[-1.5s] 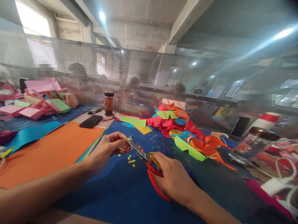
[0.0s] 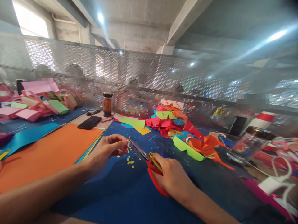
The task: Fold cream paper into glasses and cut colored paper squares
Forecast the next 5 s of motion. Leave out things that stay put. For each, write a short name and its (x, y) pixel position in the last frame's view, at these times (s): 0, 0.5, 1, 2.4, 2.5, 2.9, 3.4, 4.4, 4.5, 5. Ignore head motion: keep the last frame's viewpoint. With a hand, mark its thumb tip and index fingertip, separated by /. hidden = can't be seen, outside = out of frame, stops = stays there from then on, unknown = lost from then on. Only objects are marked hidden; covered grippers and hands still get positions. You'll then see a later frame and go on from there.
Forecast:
right hand: (151, 168)/(152, 167) (151, 166)/(150, 161) (150, 168)/(150, 161) (152, 168)/(151, 163) (152, 168)/(151, 164) (153, 167)/(151, 162) stops

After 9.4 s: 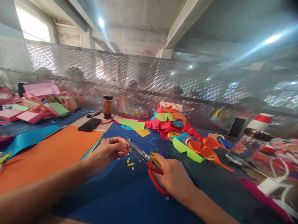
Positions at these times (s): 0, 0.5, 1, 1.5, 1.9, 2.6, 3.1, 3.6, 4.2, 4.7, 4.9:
red and yellow scissors: (150, 160) (152, 155) (152, 155) (152, 152) (152, 147) (138, 136) (140, 134) stops
cream paper glasses: hidden hidden (126, 145) (122, 147) (121, 146) (122, 139) (123, 139) (130, 148) (136, 143) stops
left hand: (128, 145)/(126, 147) (129, 146)/(127, 147) (127, 147)/(125, 148) (118, 142)/(123, 141) (115, 143)/(121, 143) (116, 137)/(120, 137) (118, 137)/(121, 137) (124, 145)/(128, 145) (124, 143)/(126, 141) stops
right hand: (152, 166)/(151, 162) (153, 162)/(153, 159) (153, 163)/(154, 157) (152, 157)/(155, 153) (151, 150)/(158, 148) (140, 138)/(141, 135) (139, 134)/(140, 131) (139, 140)/(135, 141) (151, 133)/(149, 138) (150, 134)/(151, 131) (150, 134)/(144, 132)

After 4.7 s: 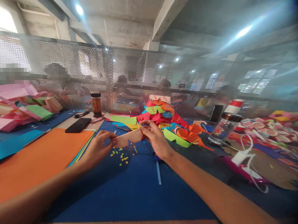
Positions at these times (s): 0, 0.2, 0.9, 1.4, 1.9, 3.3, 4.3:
cream paper glasses: (127, 139) (127, 138) (128, 140) (126, 143) (128, 136) (114, 138) (112, 141)
blue hot glue gun: (159, 160) (159, 160) (159, 160) (159, 160) (159, 160) (159, 160) (147, 137)
left hand: (115, 140)/(117, 139) (115, 139)/(117, 139) (119, 139)/(120, 137) (120, 142)/(121, 145) (116, 134)/(112, 125) (111, 137)/(110, 135) (108, 138)/(110, 137)
right hand: (141, 127)/(141, 124) (141, 127)/(135, 126) (138, 131)/(132, 130) (134, 135)/(132, 136) (140, 127)/(138, 131) (166, 158)/(161, 149) (142, 144)/(143, 146)

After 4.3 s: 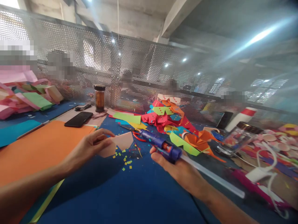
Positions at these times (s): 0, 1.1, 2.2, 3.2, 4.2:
blue hot glue gun: (161, 145) (148, 159) stops
right hand: (153, 153)/(153, 154) (145, 165)/(156, 172) (144, 164)/(152, 170) (144, 164)/(153, 170) (147, 166)/(154, 171)

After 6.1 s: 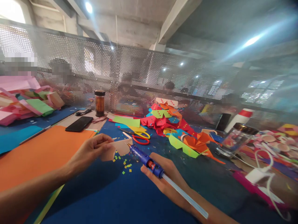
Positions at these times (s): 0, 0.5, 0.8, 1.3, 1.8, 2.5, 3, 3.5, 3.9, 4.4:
cream paper glasses: (116, 149) (116, 148) (117, 148) (116, 148) (111, 139) (112, 141) (114, 145) (115, 147) (115, 147) (110, 140)
left hand: (114, 143)/(112, 144) (115, 143)/(112, 145) (115, 143)/(113, 145) (115, 142)/(113, 144) (108, 137)/(109, 137) (110, 138)/(110, 138) (112, 140)/(111, 141) (112, 142)/(111, 143) (114, 142)/(112, 144) (107, 136)/(107, 136)
right hand: (143, 167)/(151, 172) (143, 167)/(150, 171) (142, 168)/(151, 172) (142, 167)/(151, 172) (143, 165)/(149, 171) (146, 163)/(151, 169) (144, 166)/(152, 173) (142, 168)/(152, 173) (143, 168)/(153, 174) (140, 169)/(143, 172)

